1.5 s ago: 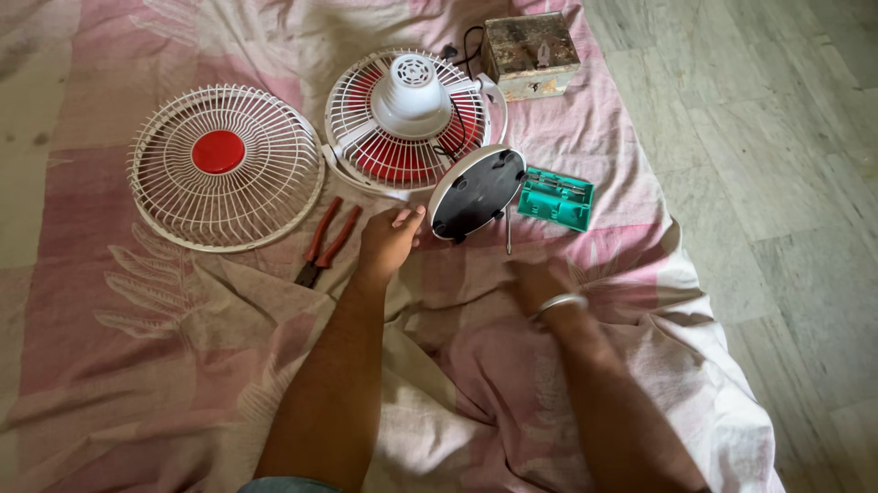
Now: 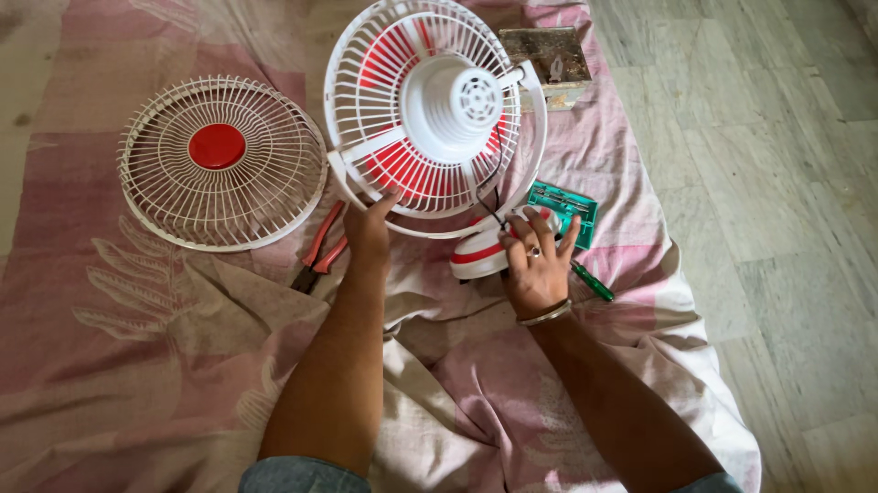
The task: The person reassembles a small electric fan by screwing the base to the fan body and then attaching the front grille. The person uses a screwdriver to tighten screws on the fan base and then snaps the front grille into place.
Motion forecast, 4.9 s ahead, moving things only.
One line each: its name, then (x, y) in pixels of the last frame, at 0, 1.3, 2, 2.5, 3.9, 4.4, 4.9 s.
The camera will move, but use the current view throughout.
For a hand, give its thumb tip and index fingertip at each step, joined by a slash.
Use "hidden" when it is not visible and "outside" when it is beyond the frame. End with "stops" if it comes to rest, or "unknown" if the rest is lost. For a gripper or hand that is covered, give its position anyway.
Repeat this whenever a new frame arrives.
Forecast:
white and red table fan: (436, 134) (429, 154) (430, 181) (437, 181) (475, 189) stops
white front grille with red center: (222, 162) (222, 162) (222, 162) (215, 149) (466, 157) (488, 147) (493, 150)
left hand: (393, 191)/(386, 174) (427, 158)/(426, 145) (321, 176)/(263, 184) (193, 199)/(213, 221) (388, 153)/(374, 161) (412, 163)/(375, 129) (421, 169)/(388, 150)
right hand: (513, 253)/(505, 237) (500, 249)/(501, 227) (502, 306)/(490, 287) (495, 310)/(492, 268) (556, 296)/(560, 233) (562, 230)/(586, 186) (532, 230)/(573, 176)

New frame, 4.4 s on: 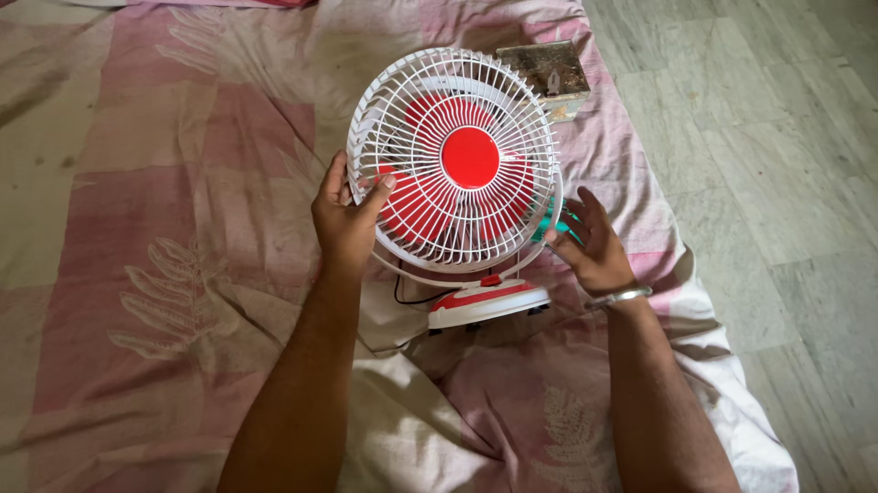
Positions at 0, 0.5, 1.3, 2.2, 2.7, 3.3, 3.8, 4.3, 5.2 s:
white front grille with red center: (460, 159) (469, 160) (488, 121) (476, 160) (467, 165) stops
left hand: (389, 178)/(356, 147) (399, 183)/(370, 166) (410, 189)/(364, 133) (414, 208)/(390, 200) (403, 203)/(378, 217) (407, 204)/(386, 215) (414, 208)/(368, 220) (421, 216)/(360, 215) (423, 206)/(359, 176)
right hand: (551, 238)/(580, 190) (520, 239)/(565, 181) (541, 225)/(592, 168) (539, 210)/(575, 157) (533, 201)/(561, 158) (533, 198)/(559, 158) (535, 193)/(561, 156) (529, 193)/(556, 154) (514, 269)/(571, 160)

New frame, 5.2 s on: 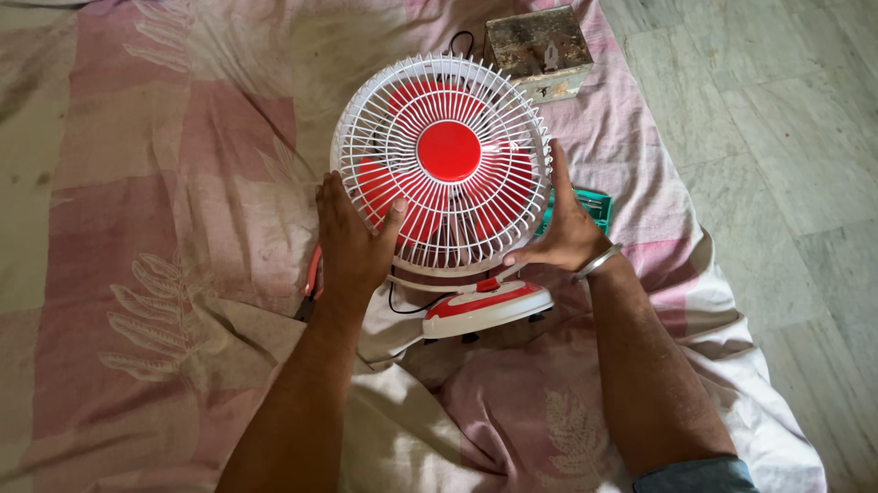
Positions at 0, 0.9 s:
right hand: (509, 264)/(566, 140) (499, 258)/(540, 153)

